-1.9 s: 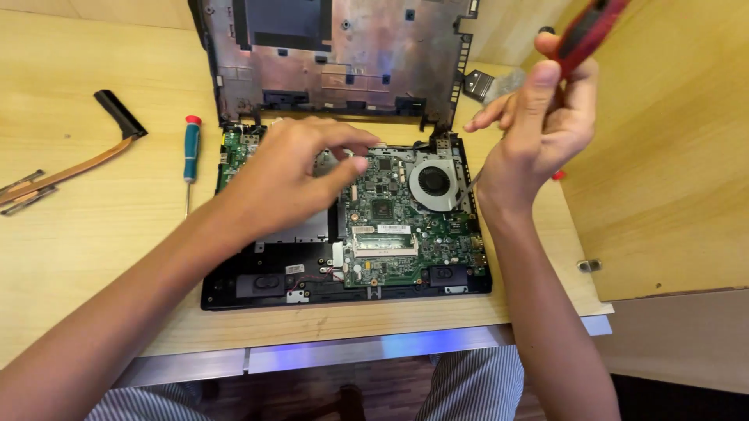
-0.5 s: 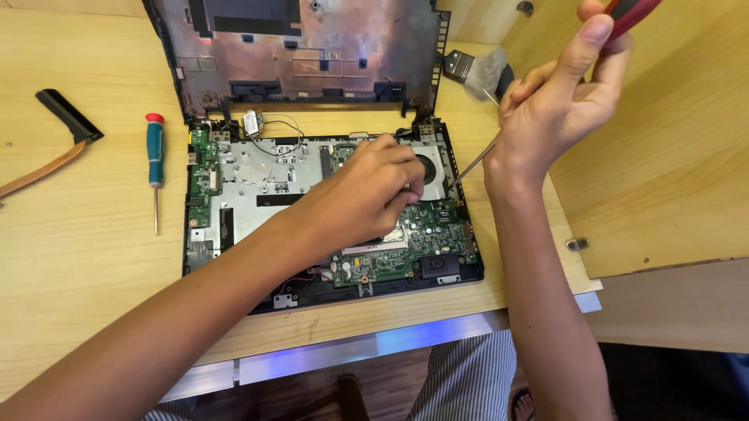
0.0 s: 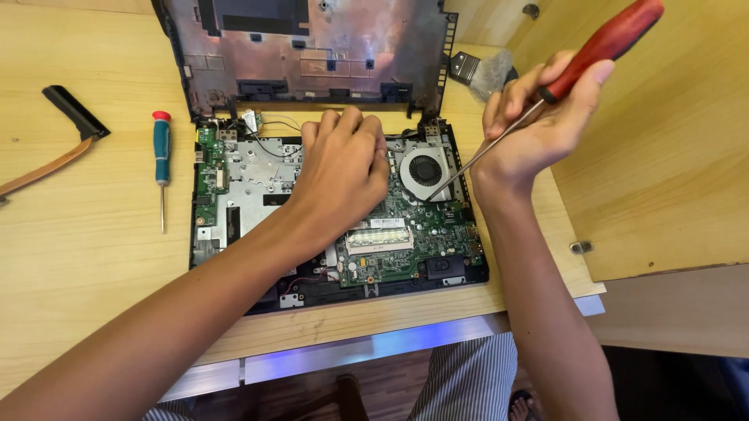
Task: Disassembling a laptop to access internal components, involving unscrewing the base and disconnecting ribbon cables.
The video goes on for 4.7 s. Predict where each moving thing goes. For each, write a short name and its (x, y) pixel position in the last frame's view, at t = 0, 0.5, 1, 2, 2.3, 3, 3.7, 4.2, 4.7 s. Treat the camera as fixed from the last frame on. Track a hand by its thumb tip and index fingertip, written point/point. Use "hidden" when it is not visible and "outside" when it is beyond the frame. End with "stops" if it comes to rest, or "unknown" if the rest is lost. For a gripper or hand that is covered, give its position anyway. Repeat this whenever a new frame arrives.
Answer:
red-handled screwdriver: (562, 85) (558, 92) (532, 92) (503, 103) (528, 68) (549, 85) (507, 80) (504, 81) (519, 75)
left hand: (374, 156)/(383, 158) (400, 196)/(406, 193) (439, 180)/(447, 183) (435, 186)/(442, 189) (441, 189)/(436, 190) (446, 178)/(453, 182) (443, 185)/(416, 186) (453, 186)/(425, 183) (444, 177)/(446, 179)
right hand: (606, 71)/(540, 81) (559, 94)/(540, 93) (520, 98)/(502, 94) (502, 123)/(474, 97) (485, 93)/(492, 55) (503, 106)/(497, 77) (474, 116)/(468, 78) (509, 102)/(494, 48) (484, 94)/(493, 55)

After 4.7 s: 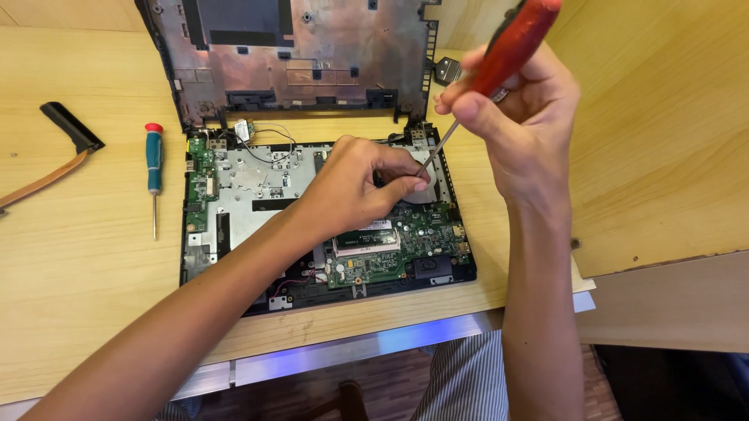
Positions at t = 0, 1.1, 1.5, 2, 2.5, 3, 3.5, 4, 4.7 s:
red-handled screwdriver: (486, 82) (476, 99) (497, 84) (452, 84) (454, 85) (513, 72) (530, 62) (508, 66) (559, 52)
small black screw: hidden hidden hidden hidden hidden hidden hidden (404, 202) (402, 178)
left hand: (426, 181)/(429, 183) (445, 183)/(425, 179) (437, 180)/(427, 171) (436, 179)/(434, 160) (424, 174)/(436, 162) (413, 161)/(423, 154) (398, 205)/(410, 190) (397, 205)/(409, 186) (403, 181)/(394, 182)
right hand: (452, 101)/(462, 64) (468, 116)/(457, 74) (469, 106)/(445, 65) (462, 104)/(430, 71) (456, 110)/(429, 82) (472, 97)/(458, 51) (486, 82)/(484, 34) (467, 82)/(461, 44) (515, 59)/(517, 23)

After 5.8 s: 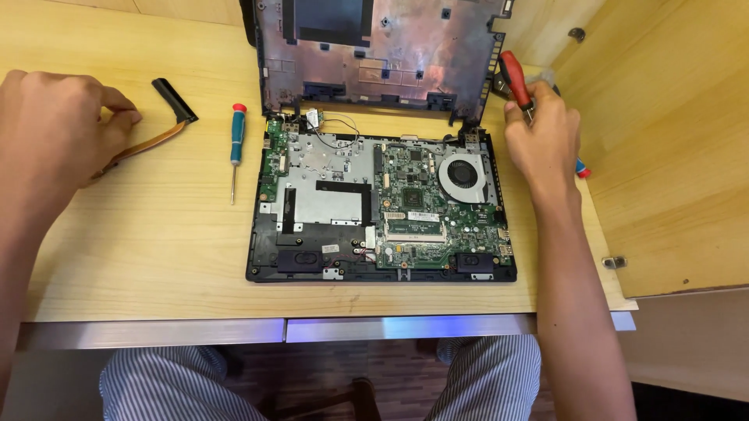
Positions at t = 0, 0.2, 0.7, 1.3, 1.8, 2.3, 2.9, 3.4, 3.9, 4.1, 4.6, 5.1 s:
red-handled screwdriver: (521, 94) (522, 94) (558, 84) (623, 62) (593, 90) (582, 86) (582, 99) (575, 108) (564, 92) (536, 74) (569, 86) (527, 71)
left hand: (132, 112)/(123, 108) (132, 110)/(127, 110) (178, 197)/(175, 204) (174, 180)/(182, 177) (395, 132)/(376, 147) (429, 165)/(431, 162) (429, 167)/(441, 169) (451, 173)/(455, 176) (455, 168)/(465, 171) (465, 151)/(482, 153) (468, 157)/(474, 159) (468, 154)/(471, 150)
right hand: (515, 107)/(513, 105) (515, 105)/(515, 107) (547, 93)/(545, 102) (610, 64)/(593, 63) (580, 88)/(546, 99) (565, 87)/(537, 99) (563, 100)/(534, 118) (549, 113)/(527, 132) (535, 94)/(520, 113) (509, 84)/(495, 100) (531, 75)/(564, 15) (520, 86)/(516, 48)

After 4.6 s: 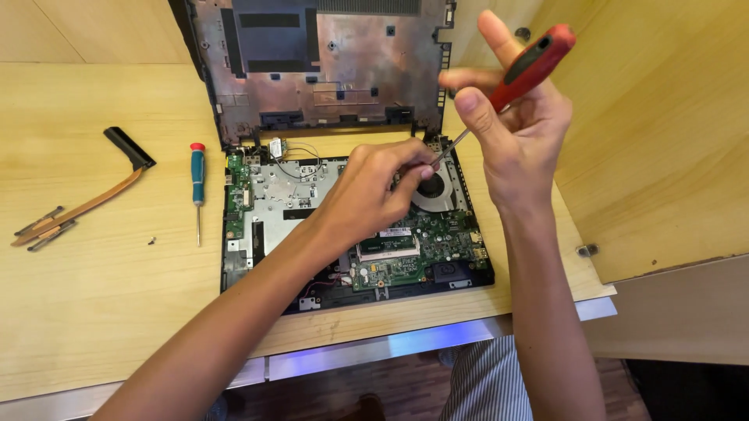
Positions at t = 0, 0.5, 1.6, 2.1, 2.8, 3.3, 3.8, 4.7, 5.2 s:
red-handled screwdriver: (506, 94) (463, 84) (446, 72) (475, 46) (529, 51) (481, 69) (478, 70) (423, 102) (425, 114)
small wireless card with white label: (277, 146) (277, 146) (277, 146) (277, 146) (277, 146) (277, 146) (277, 146) (277, 146) (293, 141)
left hand: (426, 169)/(432, 170) (424, 167)/(427, 161) (420, 167)/(418, 160) (396, 152)/(413, 137) (271, 152)/(272, 140) (147, 226)/(145, 223) (220, 180)/(225, 184) (349, 187)/(349, 170) (372, 206)/(380, 202)
right hand: (467, 88)/(491, 25) (457, 100)/(450, 63) (418, 132)/(419, 119) (436, 112)/(438, 75) (469, 90)/(481, 75) (440, 105)/(446, 94) (428, 103)/(443, 99) (373, 142)/(399, 136) (368, 159)/(393, 146)

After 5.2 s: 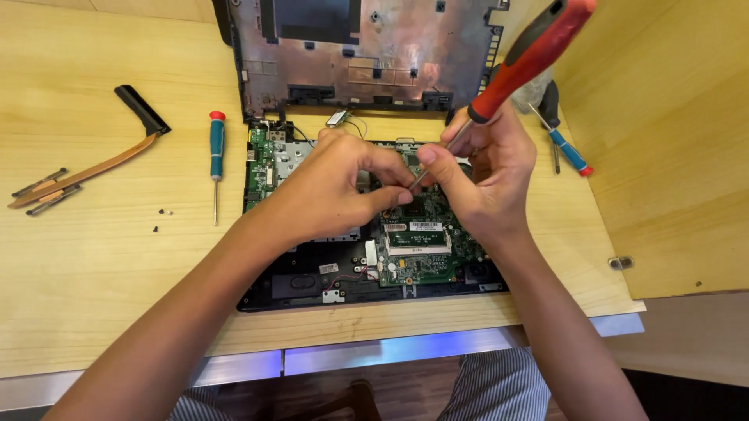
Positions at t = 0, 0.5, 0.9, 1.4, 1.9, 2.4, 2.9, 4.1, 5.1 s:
red-handled screwdriver: (491, 99) (502, 99) (472, 119) (488, 105) (493, 86) (511, 82) (516, 92) (499, 97) (461, 73)
left hand: (414, 196)/(423, 193) (413, 204)/(413, 200) (412, 213)/(409, 206) (418, 192)/(430, 195) (422, 198)/(409, 202) (422, 192)/(420, 194) (423, 193)/(424, 193) (428, 186)/(435, 183) (423, 170)/(404, 175)
right hand: (420, 145)/(449, 133) (486, 118)/(485, 97) (480, 151)/(455, 99) (474, 124)/(461, 66) (457, 98)/(468, 56) (469, 90)/(485, 50) (475, 99)/(489, 59) (450, 110)/(462, 66) (420, 101)/(425, 50)

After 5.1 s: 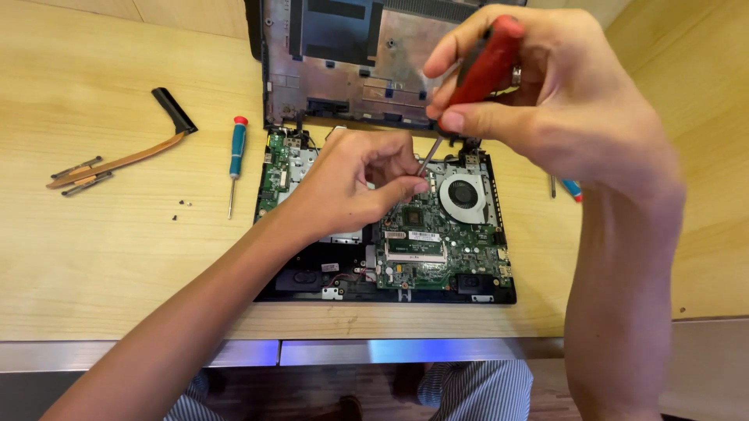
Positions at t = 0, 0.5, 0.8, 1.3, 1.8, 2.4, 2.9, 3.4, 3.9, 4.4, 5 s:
red-handled screwdriver: (466, 99) (461, 104) (460, 80) (444, 104) (320, 147) (407, 85) (419, 76) (437, 66) (474, 34) (512, 24) (566, 81)
small black screw: hidden hidden hidden hidden hidden hidden hidden hidden (394, 190) (327, 196) (238, 205)
left hand: (427, 183)/(410, 187) (419, 195)/(417, 183) (418, 194)/(431, 176) (424, 195)/(414, 194) (415, 177)/(433, 178) (393, 187)/(425, 177) (394, 186)/(418, 180) (386, 183)/(417, 173) (393, 197)/(411, 180) (169, 215)/(177, 199) (252, 214)/(271, 197)
right hand: (429, 120)/(436, 78) (454, 130)/(430, 88) (440, 111)/(436, 66) (454, 126)/(428, 70) (421, 151)/(398, 86) (383, 118)/(391, 103) (397, 106)/(407, 89) (417, 95)/(417, 73) (453, 53)/(455, 35) (526, 7)/(515, 11) (539, 88)/(532, 92)

